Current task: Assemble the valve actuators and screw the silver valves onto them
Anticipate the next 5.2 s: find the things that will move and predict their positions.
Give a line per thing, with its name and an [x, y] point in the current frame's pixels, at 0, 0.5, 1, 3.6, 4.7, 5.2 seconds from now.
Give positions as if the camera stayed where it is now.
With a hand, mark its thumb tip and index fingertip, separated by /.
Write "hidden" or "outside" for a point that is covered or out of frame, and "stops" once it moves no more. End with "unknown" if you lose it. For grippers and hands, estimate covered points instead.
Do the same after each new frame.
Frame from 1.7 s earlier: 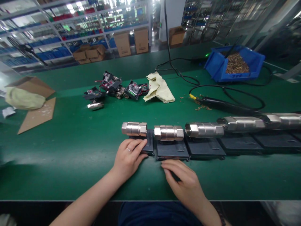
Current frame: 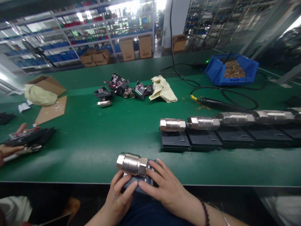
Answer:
dark gray actuator with silver valve: [135, 174] [139, 171] [140, 168] [109, 189] [133, 161] [135, 156]
left hand: [127, 187]/[136, 186] [141, 187]/[135, 156] [139, 184]/[139, 156] unknown
right hand: [151, 185]/[139, 186] [145, 188]/[141, 162] [146, 185]/[141, 161] [138, 148]/[119, 159] [149, 133]/[140, 134] [151, 132]/[143, 131]

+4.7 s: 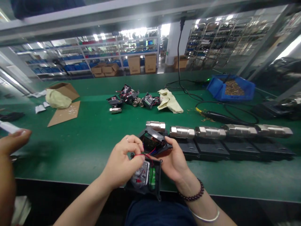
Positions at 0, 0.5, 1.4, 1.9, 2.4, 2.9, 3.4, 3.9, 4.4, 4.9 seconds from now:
dark gray actuator with silver valve: [150, 160] [152, 156] [154, 151] [152, 153] [152, 151] [152, 151] [153, 148] [150, 151] [148, 156] [147, 163]
left hand: [143, 151]/[141, 165] [147, 151]/[148, 149] [157, 165]/[157, 161] [158, 172]/[162, 161] [157, 173]/[156, 162] [156, 169]/[161, 166] [154, 162]/[149, 151] [153, 163]/[154, 158] [151, 160]/[120, 154] [149, 173]/[120, 160]
right hand: [162, 137]/[154, 138] [164, 136]/[157, 135] [167, 137]/[161, 138] [167, 138]/[160, 138] [168, 138]/[161, 138] [168, 138]/[161, 138] [167, 148]/[161, 136] [155, 162]/[153, 143] [155, 173]/[153, 149] [155, 176]/[147, 157]

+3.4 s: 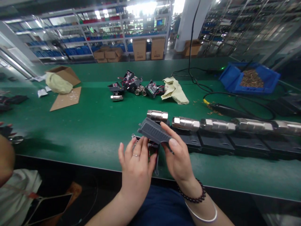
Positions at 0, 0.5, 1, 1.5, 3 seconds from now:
dark gray actuator with silver valve: [151, 138] [148, 140] [145, 145] [143, 151] [143, 149]
left hand: [151, 151]/[147, 140] [151, 152]/[152, 148] [149, 149]/[116, 141] [146, 161]/[117, 147] [141, 165]/[125, 142]
right hand: [167, 138]/[161, 126] [153, 151]/[152, 133] [151, 162]/[151, 139] [152, 164]/[145, 146] [153, 161]/[145, 144]

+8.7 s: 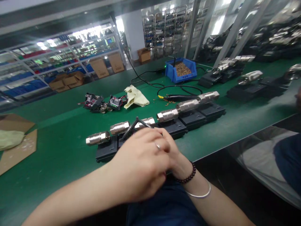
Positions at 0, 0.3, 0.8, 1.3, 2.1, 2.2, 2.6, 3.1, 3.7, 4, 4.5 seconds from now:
dark gray actuator with silver valve: [137, 126] [147, 158] [148, 147] [147, 144] [146, 144] [146, 144] [148, 148] [147, 147] [147, 155] [148, 162] [148, 160]
left hand: [166, 165]/[164, 176] [150, 153]/[164, 155] [150, 154]/[157, 154] [153, 156]/[151, 163] [152, 160]/[155, 155] [150, 161]/[155, 157] [148, 154]/[128, 141] [148, 160]/[154, 150] [145, 165]/[130, 158] [151, 173]/[134, 158] [149, 170]/[135, 156]
right hand: [153, 129]/[151, 134] [158, 130]/[151, 132] [160, 130]/[153, 132] [158, 131]/[152, 135] [159, 133]/[150, 132] [159, 134]/[150, 133] [160, 146]/[154, 131] [151, 154]/[146, 137] [152, 162]/[147, 143] [151, 174]/[142, 152] [151, 171]/[142, 151]

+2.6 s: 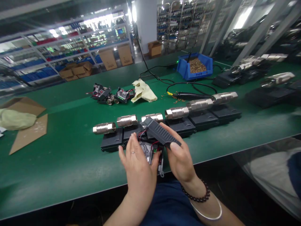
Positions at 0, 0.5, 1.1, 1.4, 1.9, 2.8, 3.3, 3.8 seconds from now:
dark gray actuator with silver valve: [154, 143] [153, 141] [152, 149] [152, 156] [152, 155] [148, 164] [151, 195] [148, 196]
left hand: [153, 148]/[135, 133] [153, 154]/[159, 146] [149, 159]/[135, 150] [153, 167]/[138, 150] [152, 164]/[139, 149] [136, 161]/[141, 146] [148, 222]/[138, 175] [148, 221]/[140, 185]
right hand: [168, 142]/[162, 127] [157, 149]/[153, 132] [157, 157]/[154, 138] [154, 168]/[148, 146] [155, 165]/[148, 145] [153, 176]/[141, 157] [160, 220]/[151, 182] [153, 219]/[147, 185]

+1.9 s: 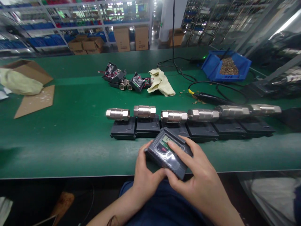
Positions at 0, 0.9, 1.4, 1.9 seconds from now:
dark gray actuator with silver valve: [169, 154] [166, 164] [161, 194] [159, 195]
left hand: [166, 163]/[152, 144] [157, 158]/[155, 141] [157, 221]/[149, 170] [158, 220]/[151, 181]
right hand: [171, 166]/[168, 143] [169, 177]/[160, 155] [168, 220]/[161, 180] [163, 219]/[160, 183]

